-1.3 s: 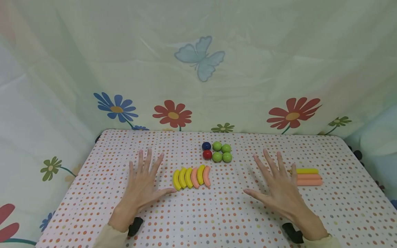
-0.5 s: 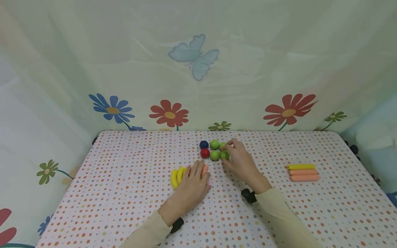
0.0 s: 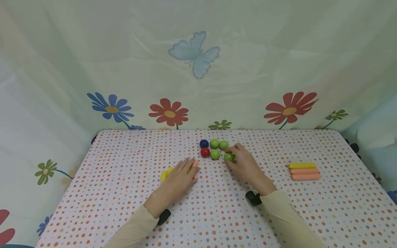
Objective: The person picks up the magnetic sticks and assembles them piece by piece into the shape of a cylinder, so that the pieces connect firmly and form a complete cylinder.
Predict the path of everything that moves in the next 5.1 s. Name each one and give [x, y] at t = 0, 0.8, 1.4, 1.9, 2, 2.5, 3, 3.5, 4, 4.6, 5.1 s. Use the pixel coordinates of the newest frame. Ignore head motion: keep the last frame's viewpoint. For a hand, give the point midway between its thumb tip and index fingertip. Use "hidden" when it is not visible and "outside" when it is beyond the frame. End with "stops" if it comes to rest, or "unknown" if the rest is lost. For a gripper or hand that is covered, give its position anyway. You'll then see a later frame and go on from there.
pink curved magnetic stick: [196, 166] [204, 172] [204, 171] [217, 178] [219, 184] [234, 191] [234, 191] [228, 190] [224, 173] [221, 171] [221, 172]
green magnetic ball: [230, 157] [224, 168] [214, 169] [228, 180] [235, 184] [251, 193] [251, 193] [244, 191] [239, 179] [235, 178] [235, 179]
green magnetic ball: [215, 154] [215, 154] [215, 154] [215, 154] [215, 154] [219, 161] [222, 167] [215, 174] [204, 180] [210, 175] [209, 175]
left hand: [207, 174] [210, 174] [211, 173] [223, 170] [225, 164] [229, 159] [231, 170] [223, 175] [214, 180] [219, 177] [219, 177]
right hand: [235, 157] [229, 170] [219, 172] [232, 183] [237, 187] [253, 196] [253, 196] [249, 194] [243, 180] [241, 177] [238, 178]

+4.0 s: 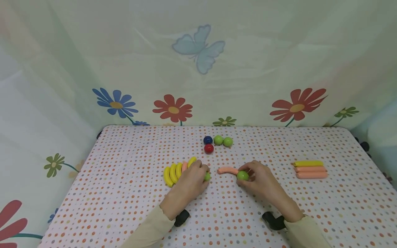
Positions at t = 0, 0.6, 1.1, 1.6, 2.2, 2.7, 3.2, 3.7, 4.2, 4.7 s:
pink curved magnetic stick: [228, 170] [225, 168] [224, 169] [223, 169] [226, 176] [229, 169] [228, 170] [228, 170] [226, 170] [240, 174]
yellow curved magnetic stick: [191, 163] [191, 163] [191, 163] [196, 164] [203, 167] [204, 169] [207, 169] [207, 169] [207, 169] [216, 172]
green magnetic ball: [243, 176] [239, 175] [239, 176] [234, 173] [237, 191] [237, 187] [235, 187] [235, 187] [236, 187] [246, 195]
green magnetic ball: [207, 176] [213, 172] [213, 172] [211, 173] [211, 176] [218, 165] [215, 166] [215, 166] [216, 167] [230, 169]
red magnetic ball: [209, 148] [209, 148] [209, 148] [209, 148] [209, 148] [209, 148] [209, 148] [209, 148] [209, 148] [209, 156]
left hand: [217, 177] [223, 174] [223, 174] [209, 163] [211, 167] [213, 170] [217, 170] [217, 170] [216, 170] [221, 152]
right hand: [247, 178] [244, 175] [241, 175] [234, 171] [231, 177] [239, 173] [238, 173] [237, 174] [230, 168] [244, 174]

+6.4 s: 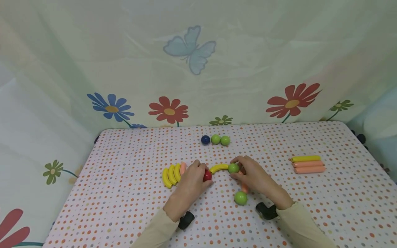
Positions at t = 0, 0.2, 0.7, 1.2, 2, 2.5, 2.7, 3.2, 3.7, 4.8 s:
pink curved magnetic stick: [244, 187] [243, 187] [243, 187] [243, 187] [243, 188] [242, 189] [243, 189] [240, 177] [224, 202] [220, 201]
yellow curved magnetic stick: [220, 167] [219, 167] [219, 166] [219, 167] [219, 167] [218, 167] [218, 167] [219, 166] [225, 170] [226, 177]
pink curved magnetic stick: [183, 169] [183, 169] [183, 169] [188, 174] [197, 183] [199, 182] [198, 182] [199, 179] [201, 178] [201, 177]
green magnetic ball: [241, 198] [237, 198] [237, 199] [237, 198] [237, 198] [237, 198] [237, 198] [236, 198] [212, 201] [204, 195]
green magnetic ball: [233, 168] [233, 169] [233, 169] [234, 169] [233, 169] [233, 169] [233, 169] [234, 169] [235, 182] [232, 189]
red magnetic ball: [207, 176] [208, 175] [208, 176] [207, 175] [207, 175] [207, 175] [207, 175] [207, 173] [210, 167] [211, 168]
left hand: [218, 178] [220, 177] [217, 177] [198, 168] [206, 185] [209, 183] [208, 184] [210, 180] [214, 175] [214, 176]
right hand: [239, 170] [239, 171] [238, 171] [237, 172] [237, 173] [237, 171] [239, 171] [244, 202] [219, 204] [216, 169]

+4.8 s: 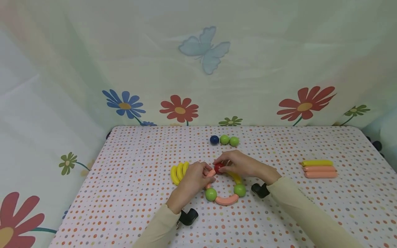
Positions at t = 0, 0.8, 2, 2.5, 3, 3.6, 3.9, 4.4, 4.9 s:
yellow straight magnetic stick: [318, 163] [318, 163] [315, 160] [306, 158] [245, 152] [222, 155] [218, 159] [223, 156] [221, 158]
right hand: [224, 168] [226, 171] [322, 161] [311, 160] [253, 155] [231, 155] [226, 161] [229, 163] [226, 169]

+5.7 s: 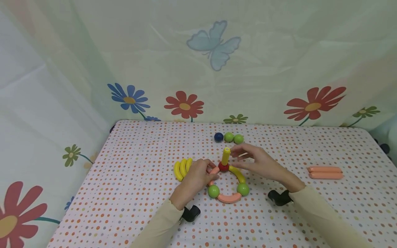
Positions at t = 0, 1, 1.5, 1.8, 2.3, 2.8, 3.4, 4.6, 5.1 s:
pink straight magnetic stick: [325, 169] [315, 164] [265, 166] [250, 180] stops
pink straight magnetic stick: [326, 176] [326, 176] [326, 176] [326, 176] [326, 176] [326, 176] [326, 176] [326, 177] [316, 178]
right hand: [241, 158] [323, 164] [273, 168] [259, 179] [252, 189] [249, 189] [247, 187] [324, 177] [321, 176]

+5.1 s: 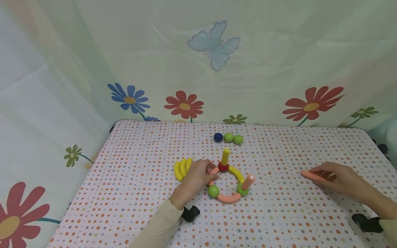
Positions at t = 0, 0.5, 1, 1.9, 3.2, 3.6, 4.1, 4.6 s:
pink straight magnetic stick: [315, 177] [262, 150] [216, 170] [212, 183] stops
green magnetic ball: [238, 139] [238, 139] [238, 139] [238, 139] [238, 140] [241, 147] [244, 145] [239, 134]
right hand: [320, 176] [269, 155] [222, 174] [219, 183] [247, 141] [248, 145] [250, 147] [244, 138]

